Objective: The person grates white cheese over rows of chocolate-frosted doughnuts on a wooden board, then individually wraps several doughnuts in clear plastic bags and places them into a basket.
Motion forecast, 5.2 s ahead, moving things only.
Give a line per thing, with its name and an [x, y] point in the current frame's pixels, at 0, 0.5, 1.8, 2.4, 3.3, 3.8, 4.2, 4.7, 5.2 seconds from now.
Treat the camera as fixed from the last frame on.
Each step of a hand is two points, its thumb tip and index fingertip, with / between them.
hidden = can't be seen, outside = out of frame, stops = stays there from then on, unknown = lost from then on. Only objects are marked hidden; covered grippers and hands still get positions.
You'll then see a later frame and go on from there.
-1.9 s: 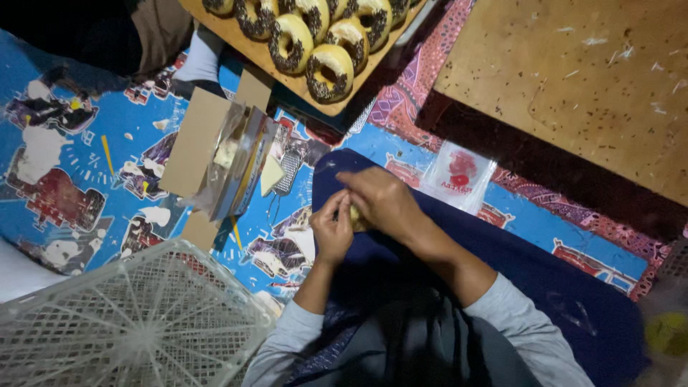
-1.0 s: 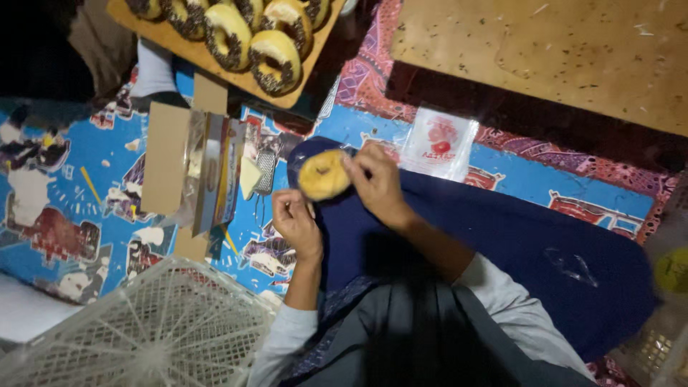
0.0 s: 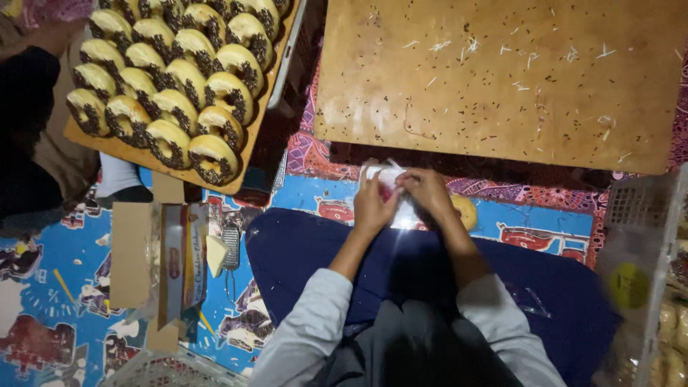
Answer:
doughnut in clear wrapper: [462, 213] [462, 213] [462, 213] [462, 213] [462, 213] [462, 213] [462, 213] [462, 213] [460, 235]
doughnut with cheese and chocolate topping: hidden outside [543, 25] [362, 236] outside [247, 354] [253, 337] [428, 260] [501, 242]
clear plastic bag with red logo: [387, 188] [451, 166] [471, 56] [356, 213] [233, 342] [277, 322] [276, 308] [423, 252] [488, 237]
left hand: [393, 190]/[383, 170] [435, 196]/[442, 191] [400, 75]/[421, 54] [354, 228]/[355, 221] [252, 309]/[253, 295] [270, 281]/[278, 272] [275, 295]/[282, 304] [392, 255]/[389, 258] [455, 234]/[454, 223]
right hand: [399, 182]/[402, 174] [442, 181]/[453, 155] [466, 109]/[498, 57] [376, 210]/[371, 197] [318, 266]/[311, 242] [308, 268]/[301, 270] [317, 266]/[328, 271] [425, 231]/[426, 228] [486, 210]/[484, 222]

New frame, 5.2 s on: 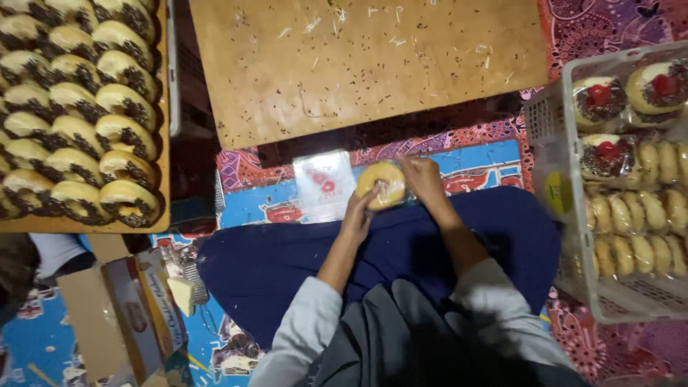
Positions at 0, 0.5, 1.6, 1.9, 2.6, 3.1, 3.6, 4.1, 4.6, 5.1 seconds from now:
doughnut in clear wrapper: [389, 191] [373, 193] hidden hidden hidden hidden hidden hidden hidden hidden
doughnut with cheese and chocolate topping: [380, 184] [399, 213] outside outside outside [684, 63] [684, 63] hidden hidden hidden
clear plastic bag with red logo: [380, 184] [400, 213] outside outside outside outside outside hidden hidden hidden
empty wooden board with crumbs: [371, 54] [371, 54] [371, 54] [371, 54] [371, 54] outside outside [390, 15] outside outside
left hand: [376, 192]/[375, 182] [381, 219]/[363, 188] [359, 231]/[360, 222] [340, 209]/[338, 202] [219, 265]/[220, 258] [215, 224]/[214, 218] [207, 208]/[204, 206] [207, 218]/[208, 216] [235, 142]/[234, 145] [253, 144]/[249, 150]
right hand: [399, 159]/[404, 172] [379, 170]/[379, 163] outside [656, 78]/[670, 72] [332, 136]/[327, 134] [328, 57]/[320, 62] [399, 51]/[397, 41] [435, 80]/[424, 63] outside outside

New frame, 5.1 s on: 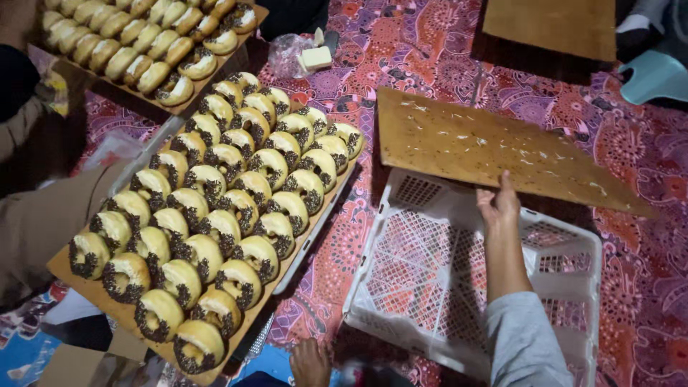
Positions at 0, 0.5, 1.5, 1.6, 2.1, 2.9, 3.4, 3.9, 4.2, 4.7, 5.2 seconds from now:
empty wooden board with crumbs: [500, 153] [473, 143] [493, 168] stops
wooden board of chocolate-sprinkled doughnuts: [215, 215] [215, 215] [247, 225] [237, 228] [231, 241] [378, 299] [521, 303] [517, 267] stops
left hand: [325, 340]/[316, 342] [322, 339]/[315, 344] [323, 352]/[315, 353] [323, 351]/[316, 351] [229, 372]/[226, 382] [214, 339]/[228, 345] [339, 277]/[341, 276] outside outside outside outside
right hand: [507, 167]/[495, 169] [460, 152]/[451, 145] [390, 154]/[382, 151] [388, 166]/[379, 164] [410, 234]/[402, 223] [561, 326]/[545, 319] outside outside outside/[399, 386] outside outside

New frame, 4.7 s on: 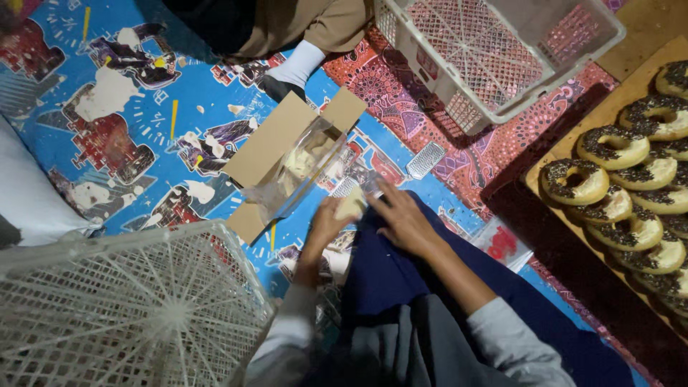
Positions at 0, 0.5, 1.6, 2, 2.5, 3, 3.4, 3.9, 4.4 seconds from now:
wedge of white cheese: [350, 205] [458, 221] [613, 262] outside [646, 244] [653, 223] [639, 201] [625, 199] [620, 198]
small metal hand grater: [344, 189] [346, 194] [607, 170] [615, 187] [554, 205] [571, 198] [595, 198] stops
left hand: [356, 218]/[346, 201] [332, 218]/[328, 205] [560, 199]/[557, 204] [564, 218]/[556, 185] [523, 236]/[524, 230] [541, 233]/[543, 234] [565, 234]/[566, 235] [565, 235]/[568, 233] [568, 237]/[564, 238]
right hand: [383, 229]/[371, 194] [454, 232]/[444, 225] [590, 263]/[574, 248] [683, 274]/[670, 258] [627, 238]/[628, 230] [641, 220]/[645, 220] [630, 203]/[641, 199] [616, 201]/[624, 199] [623, 193]/[632, 193]

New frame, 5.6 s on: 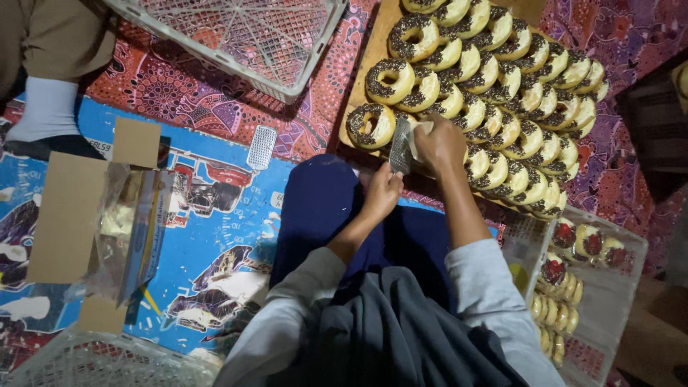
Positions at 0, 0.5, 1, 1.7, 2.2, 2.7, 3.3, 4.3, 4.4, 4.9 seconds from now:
wedge of white cheese: [420, 138] [451, 137] [436, 146] [468, 164] [454, 152] [490, 169] [500, 159] [500, 167] [510, 164] [519, 184]
small metal hand grater: [401, 145] [410, 170] [419, 152] [442, 162] [435, 174] [468, 166] [462, 198] [473, 209] [468, 208] [500, 180]
left hand: [401, 173]/[399, 176] [405, 196]/[406, 198] [420, 179]/[418, 181] [441, 189]/[440, 189] [432, 201]/[428, 201] [465, 190]/[462, 194] [452, 220]/[453, 219] [461, 232]/[461, 230] [460, 232]/[461, 231] [497, 207]/[496, 207]
right hand: [420, 127]/[426, 119] [454, 130]/[452, 125] [437, 138]/[444, 130] [471, 156]/[472, 148] [455, 142]/[467, 136] [492, 159]/[500, 150] [503, 150]/[508, 145] [503, 158]/[511, 152] [515, 157]/[518, 153] [525, 175]/[533, 171]

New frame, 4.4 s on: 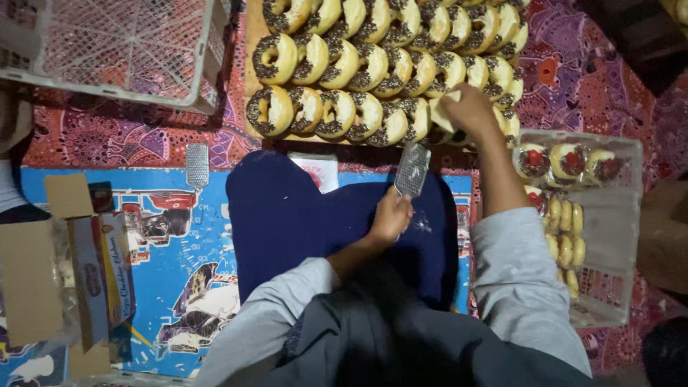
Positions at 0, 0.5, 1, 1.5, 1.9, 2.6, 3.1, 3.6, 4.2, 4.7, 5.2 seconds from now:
wedge of white cheese: [444, 111] [459, 130] [455, 125] [463, 143] [425, 124] [486, 140] [486, 129] [523, 129] [503, 123] [542, 123] [515, 125]
small metal hand grater: [412, 170] [443, 131] [435, 166] [401, 120] [399, 109] [463, 147] [467, 151] [485, 142] [485, 142] [508, 139] [498, 133]
left hand: [409, 196]/[411, 195] [447, 160]/[446, 160] [426, 193]/[426, 194] [396, 150]/[398, 150] [397, 141]/[397, 144] [462, 172]/[463, 171] [461, 177]/[459, 181] [483, 169]/[478, 172] [479, 171]/[478, 172] [504, 164]/[497, 172] [499, 157]/[493, 162]
right hand: [444, 103]/[451, 97] [460, 119]/[471, 111] [456, 112]/[468, 105] [477, 134]/[466, 130] [438, 117]/[433, 110] [486, 127]/[496, 122] [491, 119]/[500, 115] [525, 120]/[529, 118] [508, 109]/[518, 101] [544, 115]/[544, 117] [515, 111]/[527, 108]

